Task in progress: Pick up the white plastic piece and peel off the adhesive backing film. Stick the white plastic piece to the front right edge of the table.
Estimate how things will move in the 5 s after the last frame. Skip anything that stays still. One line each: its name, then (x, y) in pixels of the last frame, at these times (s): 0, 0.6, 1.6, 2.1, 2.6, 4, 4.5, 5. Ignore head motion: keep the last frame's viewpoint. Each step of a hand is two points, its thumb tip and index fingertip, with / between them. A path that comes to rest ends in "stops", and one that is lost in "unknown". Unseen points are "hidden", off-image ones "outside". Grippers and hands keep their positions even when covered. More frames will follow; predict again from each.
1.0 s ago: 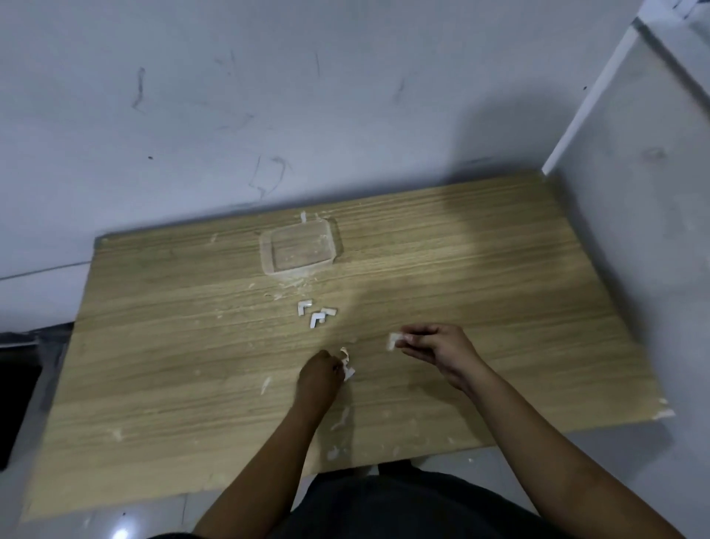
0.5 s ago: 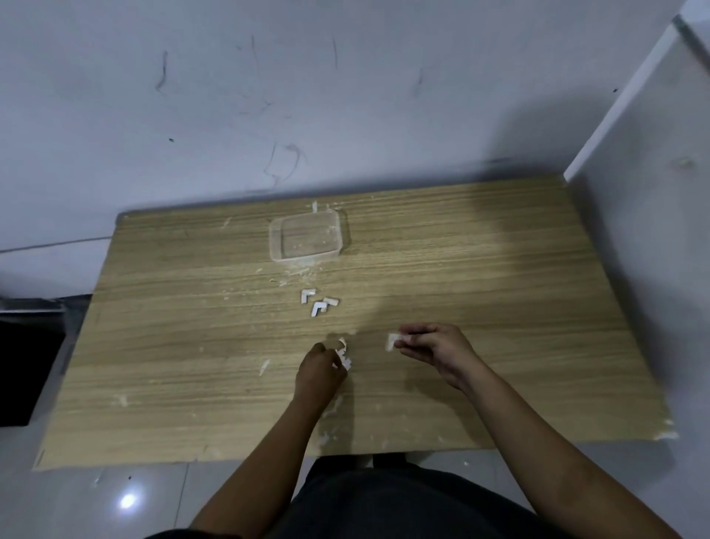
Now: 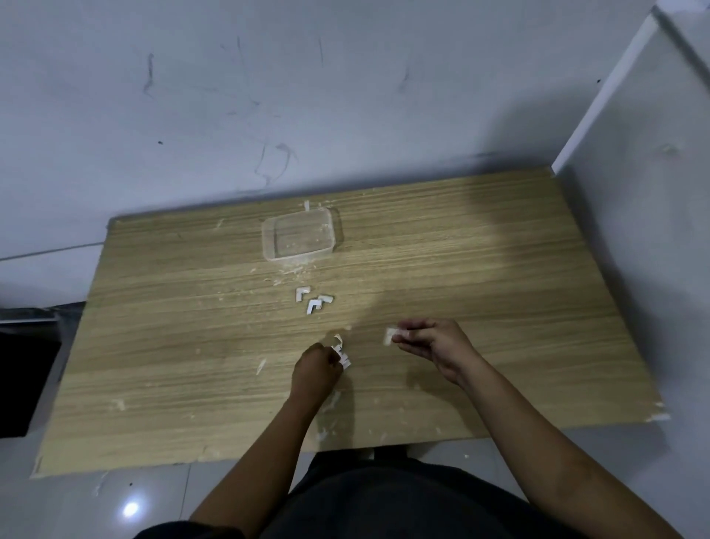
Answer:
translucent white plastic corner guard: (392, 335) (384, 332) (604, 412) (668, 419) (661, 417) (651, 414) stops
left hand: (339, 363)/(336, 364) (375, 331)/(380, 319) (612, 410)/(611, 399) (679, 406)/(670, 405) (678, 401)/(662, 396) (669, 406)/(643, 398) (666, 403)/(645, 398) (663, 399)/(650, 399)
right hand: (405, 340)/(399, 329) (392, 336)/(387, 336) (618, 423)/(616, 409) (671, 426)/(680, 424) (664, 428)/(677, 422) (663, 411)/(642, 411) (660, 413)/(648, 412) (646, 422)/(645, 418)

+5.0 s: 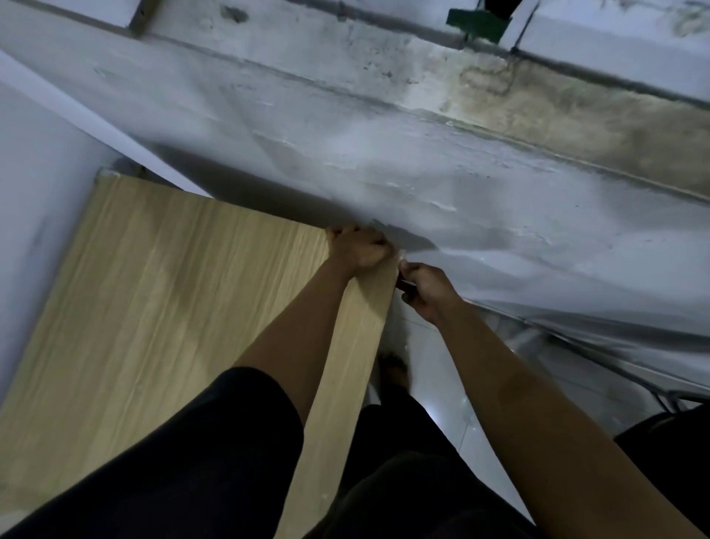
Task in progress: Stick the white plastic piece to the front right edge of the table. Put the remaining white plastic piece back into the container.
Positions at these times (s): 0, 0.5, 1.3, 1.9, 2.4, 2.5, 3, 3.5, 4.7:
left hand: (386, 244)/(385, 245) (391, 245)/(383, 247) (368, 249)/(371, 239) (240, 357)/(238, 332) outside outside outside outside outside
right hand: (399, 269)/(394, 271) (392, 249)/(392, 268) (392, 260)/(396, 275) (279, 327)/(278, 307) (140, 534)/(137, 529) outside outside outside outside

